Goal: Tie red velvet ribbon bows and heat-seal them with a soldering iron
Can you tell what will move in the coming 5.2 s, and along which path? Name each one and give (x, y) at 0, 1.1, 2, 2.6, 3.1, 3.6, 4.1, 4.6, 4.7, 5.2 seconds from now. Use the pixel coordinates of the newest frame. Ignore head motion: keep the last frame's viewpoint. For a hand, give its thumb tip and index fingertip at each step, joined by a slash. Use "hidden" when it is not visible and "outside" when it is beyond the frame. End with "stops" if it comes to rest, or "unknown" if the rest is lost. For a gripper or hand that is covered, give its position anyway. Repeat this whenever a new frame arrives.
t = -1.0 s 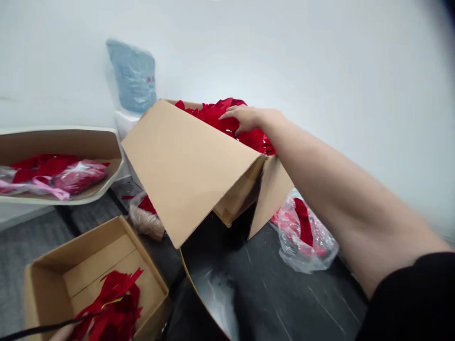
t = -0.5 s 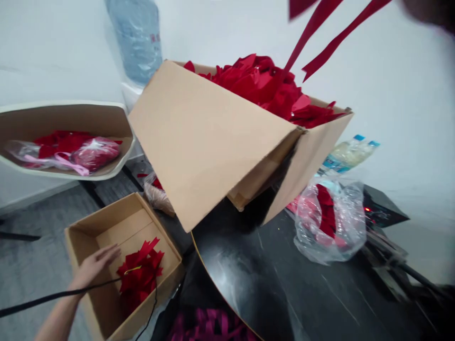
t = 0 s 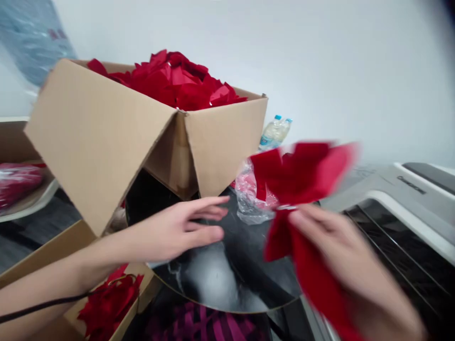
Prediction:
red velvet ribbon bow: (290, 207) (239, 223) (238, 235) (259, 233) (225, 233) stops
short red ribbon strip: hidden hidden hidden (287, 166) (277, 207) (265, 203) (300, 187) (265, 196) (260, 194) (255, 197)
left hand: (213, 235)/(223, 208) (247, 196)/(248, 199) (241, 235)/(237, 234) (265, 219)/(274, 221) (248, 217)/(254, 188) (252, 209)/(253, 200) (258, 180)/(274, 164) (256, 200)/(253, 196) (253, 197)/(249, 195) (256, 206)/(256, 193)
right hand: (282, 217)/(270, 217) (271, 179)/(271, 180) (270, 177)/(265, 180) (288, 167)/(285, 167) (280, 210)/(277, 205) (265, 207)/(265, 202) (299, 190)/(302, 185) (267, 205)/(268, 199) (267, 202)/(268, 199) (266, 197)/(267, 193)

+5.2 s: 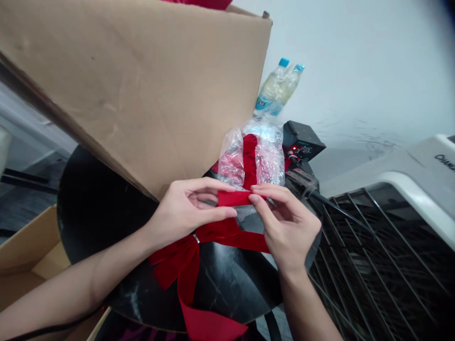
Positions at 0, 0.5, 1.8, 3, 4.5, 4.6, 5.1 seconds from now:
red velvet ribbon bow: (196, 240) (196, 240) (196, 243) (224, 265) (227, 268) (228, 259) (226, 268)
short red ribbon strip: (235, 198) (243, 209) (258, 264) (228, 257) (230, 261) (229, 254) (228, 265)
left hand: (235, 214)/(236, 191) (233, 211)/(235, 201) (200, 246)/(192, 234) (227, 265)/(217, 253) (226, 256)/(225, 251) (226, 255)/(230, 247) (227, 276)/(219, 220)
right hand: (252, 197)/(253, 192) (241, 217)/(239, 197) (250, 260)/(248, 262) (229, 262)/(231, 256) (235, 268)/(238, 267) (235, 260)/(238, 261) (232, 273)/(236, 273)

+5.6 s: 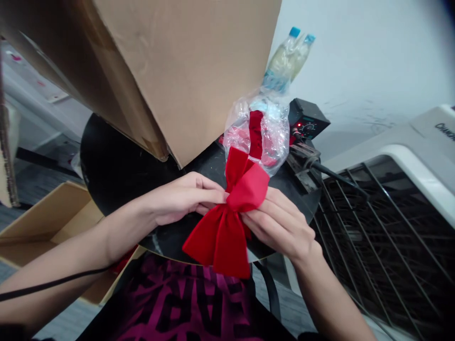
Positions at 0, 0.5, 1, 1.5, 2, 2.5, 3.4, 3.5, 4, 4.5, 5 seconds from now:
red velvet ribbon bow: (230, 208) (228, 182) (230, 199) (225, 197) (219, 206) (217, 208) (212, 208) (212, 209) (214, 210) (214, 228) (213, 219)
short red ribbon strip: (229, 201) (225, 180) (227, 193) (224, 191) (221, 203) (218, 203) (213, 203) (213, 205) (215, 206) (218, 223) (215, 216)
left hand: (236, 206)/(235, 206) (231, 187)/(236, 186) (231, 200)/(228, 204) (229, 195)/(225, 207) (226, 212)/(223, 217) (225, 210)/(221, 218) (221, 205)/(218, 201) (221, 207)/(216, 208) (216, 207)/(207, 187) (223, 223)/(214, 197) (217, 220)/(211, 181)
right hand: (247, 220)/(235, 220) (233, 263)/(218, 257) (263, 200)/(274, 177) (245, 217)/(235, 206) (238, 222)/(227, 216) (234, 222)/(224, 215) (227, 216)/(215, 211) (226, 222)/(216, 219) (233, 227)/(222, 227) (229, 230)/(223, 242) (227, 230)/(217, 225)

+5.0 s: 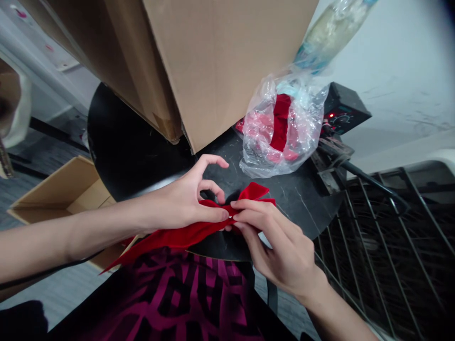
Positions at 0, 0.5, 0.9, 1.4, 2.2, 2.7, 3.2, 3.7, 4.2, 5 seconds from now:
red velvet ribbon bow: (227, 214) (230, 207) (230, 207) (231, 188) (244, 184) (248, 178) (246, 185) (248, 189) (241, 186) (237, 190)
short red ribbon strip: (230, 211) (230, 204) (231, 205) (232, 181) (237, 175) (247, 174) (246, 181) (247, 188) (241, 184) (239, 186)
left hand: (233, 215)/(227, 170) (226, 211)/(242, 166) (233, 211)/(231, 160) (233, 192)/(231, 173) (251, 196)/(254, 183) (250, 175)/(251, 168) (243, 174)/(251, 182) (247, 197)/(243, 184) (247, 190)/(232, 187) (247, 192)/(232, 192)
right hand: (242, 227)/(234, 221) (239, 207)/(233, 208) (241, 213)/(235, 214) (249, 228)/(246, 226) (245, 191)/(244, 202) (246, 181)/(244, 190) (247, 186)/(245, 195) (243, 193)/(248, 201) (239, 189)/(241, 195) (252, 206)/(239, 202)

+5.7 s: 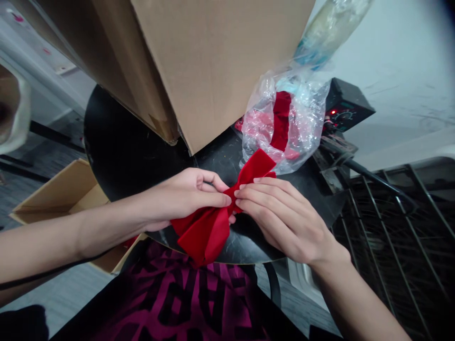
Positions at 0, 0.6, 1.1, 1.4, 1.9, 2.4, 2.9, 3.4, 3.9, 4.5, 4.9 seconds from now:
red velvet ribbon bow: (230, 201) (228, 202) (231, 200) (232, 186) (233, 191) (240, 166) (243, 164) (248, 162) (248, 164) (261, 145) (280, 159)
short red ribbon strip: (232, 197) (230, 200) (234, 196) (235, 183) (236, 189) (240, 160) (242, 158) (248, 157) (248, 159) (264, 139) (280, 157)
left hand: (243, 205)/(232, 197) (237, 213)/(233, 206) (239, 206)/(233, 204) (234, 191)/(233, 185) (237, 194)/(226, 190) (247, 165)/(239, 161) (249, 161)/(237, 159) (259, 165)/(243, 162) (259, 159)/(252, 140) (280, 148)/(260, 118) (287, 167)/(284, 145)
right hand: (251, 216)/(233, 211) (237, 199)/(233, 193) (245, 195)/(241, 191) (240, 202)/(249, 185) (255, 203)/(252, 206) (239, 190)/(235, 187) (244, 185)/(245, 181) (243, 186)/(245, 181) (242, 188)/(239, 188) (258, 178)/(253, 177) (290, 162)/(282, 164)

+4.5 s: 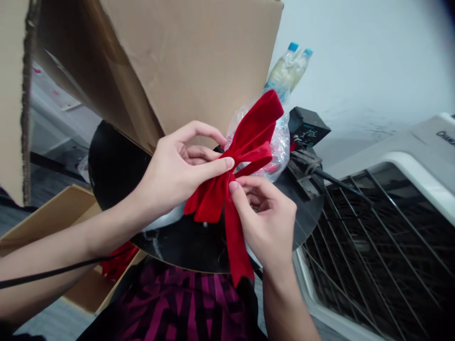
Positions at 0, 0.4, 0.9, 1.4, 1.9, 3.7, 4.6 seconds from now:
red velvet ribbon bow: (231, 163) (247, 172) (258, 177) (254, 174) (249, 177) (238, 185) (237, 186)
short red ribbon strip: (231, 159) (246, 170) (257, 176) (255, 174) (251, 176) (237, 184) (236, 186)
black soldering iron: (324, 175) (324, 175) (324, 175) (324, 175) hidden (307, 222) (288, 213)
left hand: (240, 165)/(227, 146) (249, 177)/(245, 162) (255, 174)/(264, 174) (249, 174)/(258, 172) (250, 174)/(254, 173) (238, 184)/(244, 182) (238, 186)/(245, 183)
right hand: (232, 187)/(230, 186) (254, 174)/(252, 176) (267, 171)/(258, 187) (264, 174)/(263, 187) (314, 171)/(315, 187) (295, 212)/(301, 210) (270, 203)/(275, 196)

